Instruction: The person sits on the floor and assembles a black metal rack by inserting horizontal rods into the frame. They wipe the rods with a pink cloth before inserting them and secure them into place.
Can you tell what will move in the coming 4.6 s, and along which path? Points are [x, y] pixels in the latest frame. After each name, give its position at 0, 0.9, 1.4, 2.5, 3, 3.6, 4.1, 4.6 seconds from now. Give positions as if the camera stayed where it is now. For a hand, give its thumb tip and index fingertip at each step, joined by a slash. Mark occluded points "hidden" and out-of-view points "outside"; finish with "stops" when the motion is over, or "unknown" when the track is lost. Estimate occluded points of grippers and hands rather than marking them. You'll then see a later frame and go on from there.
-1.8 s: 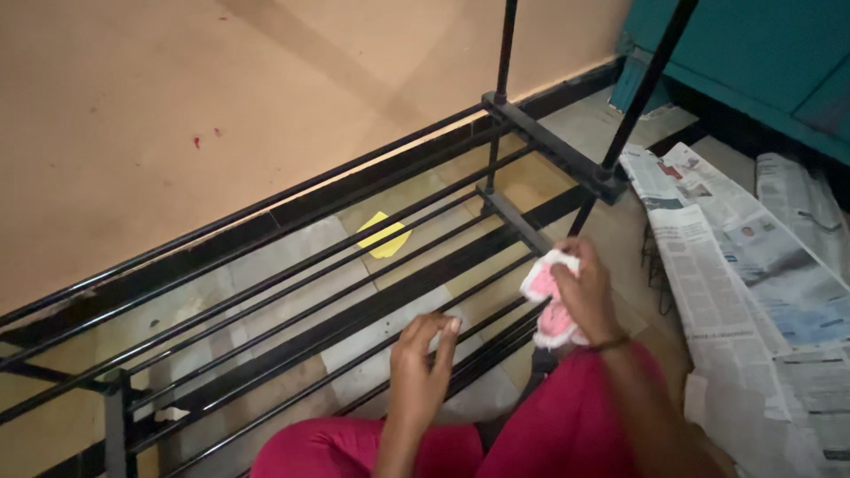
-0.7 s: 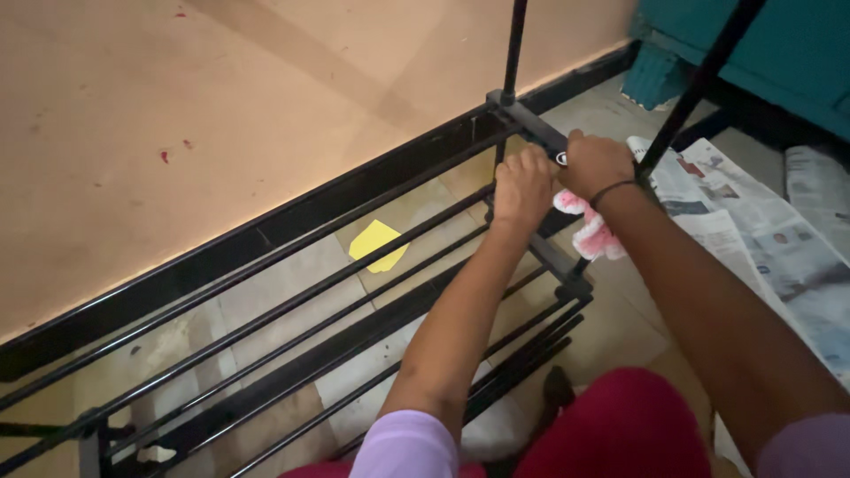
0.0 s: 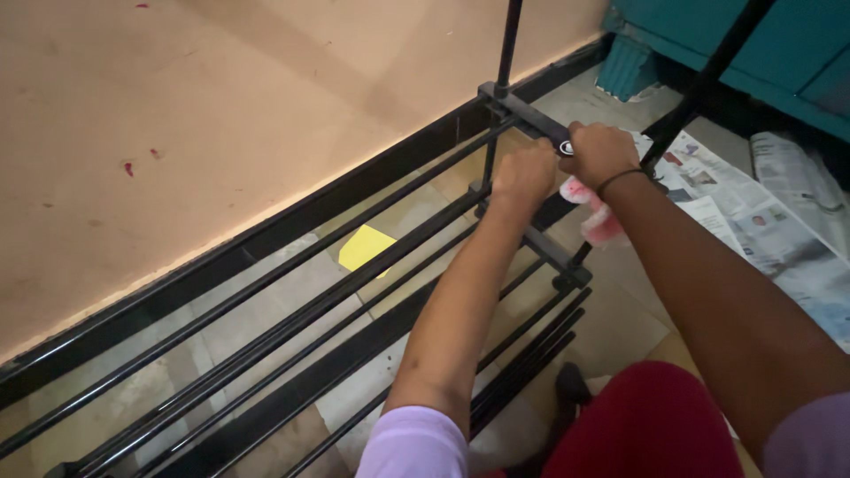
left hand: [548, 157]/[543, 158] [535, 158]/[530, 145] [548, 159]/[532, 166] [538, 151]/[537, 153] [543, 160]/[534, 142] [544, 157]/[539, 160] [540, 155]/[530, 140] [545, 152]/[544, 155]

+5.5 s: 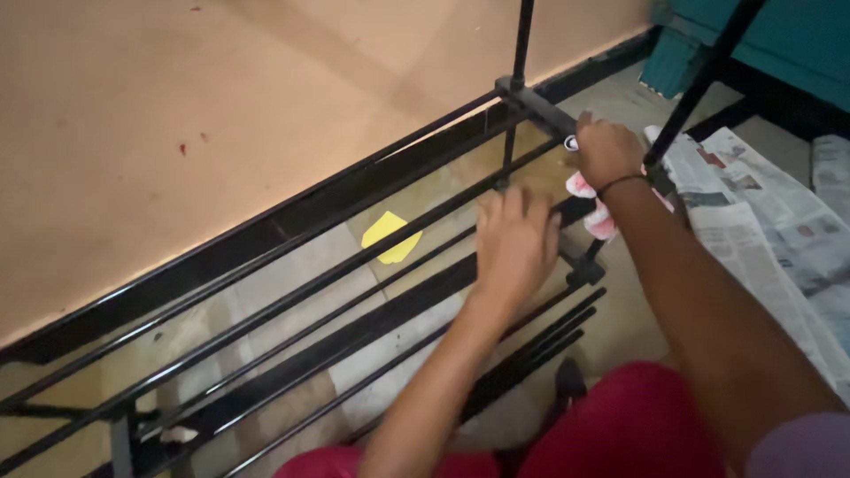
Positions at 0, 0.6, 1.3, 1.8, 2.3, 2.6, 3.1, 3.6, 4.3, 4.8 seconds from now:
pink crocheted cloth: [595, 212] [529, 382] [550, 326] [498, 368] [496, 351] [499, 352] [485, 337] [489, 351] [496, 360] [493, 365]
left hand: [549, 227]/[543, 209] [559, 338]/[547, 300] [544, 351]/[558, 299] [473, 356]/[473, 337] [479, 333]/[465, 321] [488, 339]/[484, 334] [466, 325]/[470, 315] [471, 313]/[487, 315] [474, 322]/[477, 317] [488, 253]/[490, 236]
right hand: [569, 149]/[583, 118] [559, 298]/[534, 291] [566, 291]/[549, 294] [484, 328]/[490, 318] [489, 325]/[492, 304] [496, 321]/[501, 306] [498, 308]/[504, 297] [493, 297]/[503, 309] [480, 318]/[490, 325] [510, 319]/[505, 303]

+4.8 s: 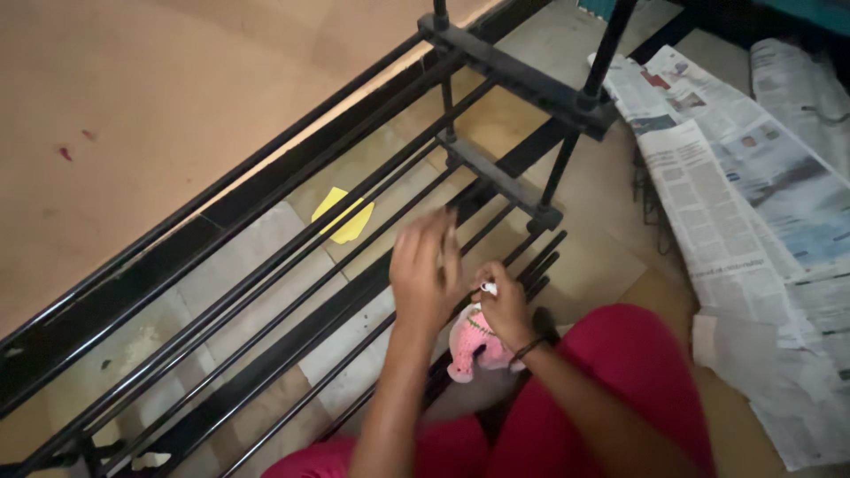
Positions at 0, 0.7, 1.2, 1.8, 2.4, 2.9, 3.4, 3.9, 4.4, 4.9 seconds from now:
pink crocheted cloth: [475, 340] [573, 172] [567, 168] [573, 163] [563, 171] [561, 160] [501, 174] [255, 476] outside outside
black metal rod: [242, 281] [246, 296] [250, 306] [258, 303] [263, 329] [259, 315] [227, 344] stops
left hand: [451, 235]/[449, 217] [480, 117]/[473, 79] [496, 100]/[487, 99] [514, 90]/[498, 93] [520, 102]/[515, 108] [476, 133]/[472, 119] [409, 320]/[373, 285] outside/[254, 472] outside outside
right hand: [487, 291]/[480, 275] [526, 101]/[543, 76] [510, 91]/[538, 78] [520, 80]/[537, 54] [527, 69]/[546, 87] [512, 57]/[542, 80] [481, 97]/[487, 79] [191, 423]/[196, 416] [287, 444]/[290, 431] [325, 419]/[284, 427]

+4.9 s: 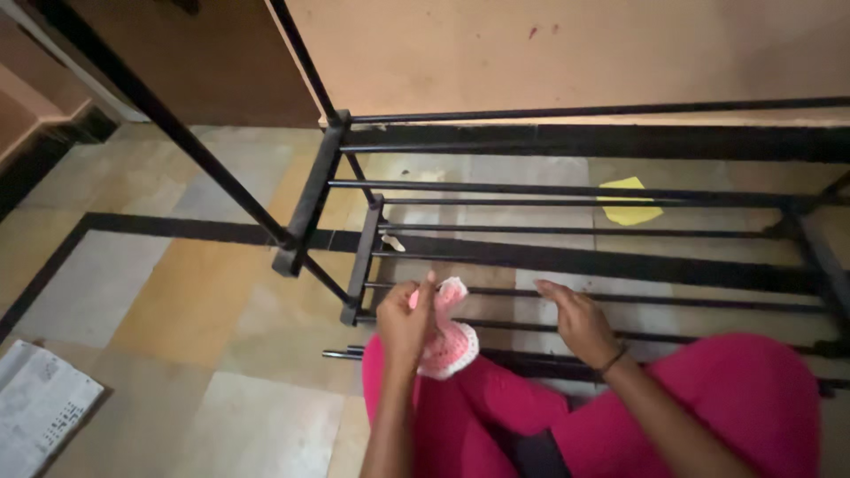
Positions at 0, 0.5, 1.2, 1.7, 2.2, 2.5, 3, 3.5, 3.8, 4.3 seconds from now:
pink crocheted cloth: [445, 332] [341, 253] [351, 272] stops
black metal rod: [618, 194] [618, 194] [555, 200] [553, 203] [541, 206] [551, 207] [546, 202] [551, 199] [552, 201] [563, 206]
left hand: [431, 276]/[428, 294] [335, 242]/[324, 226] [304, 212]/[282, 193] stops
right hand: [561, 299]/[538, 278] [402, 214]/[386, 175] [361, 206]/[389, 196] [375, 213]/[399, 205] [359, 206]/[351, 187] [355, 204]/[369, 198] [353, 208]/[363, 189] [345, 192]/[348, 187] [349, 193]/[353, 191] [366, 214]/[373, 205]

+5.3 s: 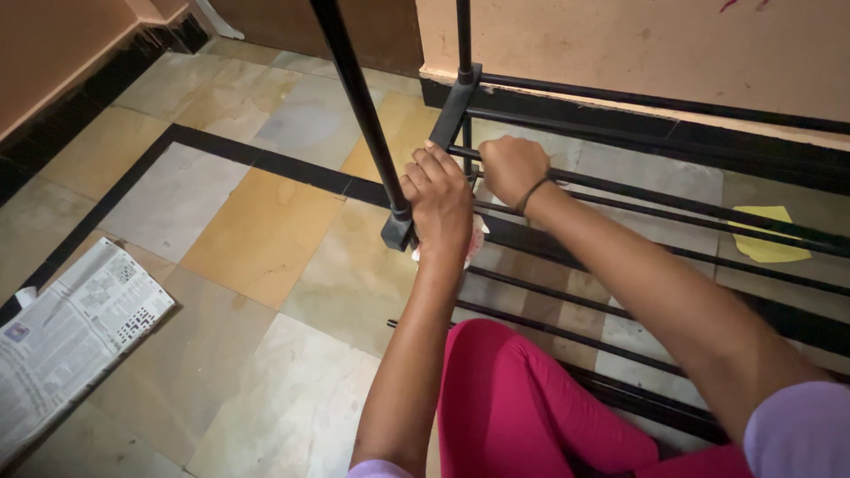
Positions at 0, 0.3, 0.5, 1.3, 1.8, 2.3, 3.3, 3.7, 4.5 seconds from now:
pink crocheted cloth: [474, 239] [502, 284] [513, 266] [499, 272] stops
black metal rod: [741, 219] [740, 218] [740, 216] [725, 217] [740, 215] [741, 234] [763, 236] [752, 235] [762, 248]
left hand: [442, 168]/[423, 141] [495, 238]/[493, 209] [518, 241]/[502, 204] [537, 149]/[513, 160] [523, 166]/[515, 160] [542, 176]/[540, 166] [566, 183]/[574, 158] [562, 185]/[552, 182] [569, 193]/[562, 171]
right hand: [491, 165]/[491, 165] [484, 170]/[488, 151] [510, 179]/[515, 151] [584, 192]/[594, 192] [585, 195]/[603, 177] [703, 242]/[739, 240] [741, 245]/[759, 232] [729, 246]/[747, 252] [745, 248]/[766, 258]

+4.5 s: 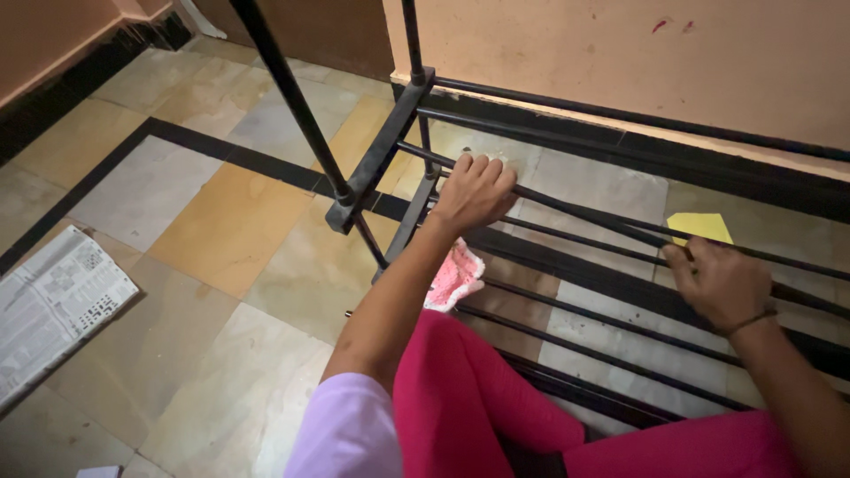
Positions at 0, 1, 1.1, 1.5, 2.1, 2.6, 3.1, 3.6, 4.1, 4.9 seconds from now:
pink crocheted cloth: [456, 276] [456, 276] [456, 276] [456, 276] [430, 252] [435, 264] [506, 270] [492, 285] [498, 285] [484, 299]
black metal rod: [680, 250] [671, 267] [674, 268] [682, 281] [677, 296] [664, 320] [698, 393] [696, 399] [640, 384] [661, 402]
left hand: [513, 196]/[506, 176] [504, 201]/[497, 187] [511, 206]/[502, 191] [515, 220]/[513, 201] [475, 271]/[463, 260] [473, 263]/[459, 255] [480, 241]/[492, 235] [464, 280]/[481, 262] [476, 269]/[484, 260] [461, 272]/[474, 261]
right hand: [670, 251]/[691, 261] [666, 274]/[678, 274] [670, 274]/[685, 276] [666, 288]/[699, 292] [661, 308]/[695, 303] [640, 323]/[677, 331] [706, 424]/[748, 444] [728, 429]/[736, 410] [659, 413]/[688, 429] [663, 422]/[705, 434]

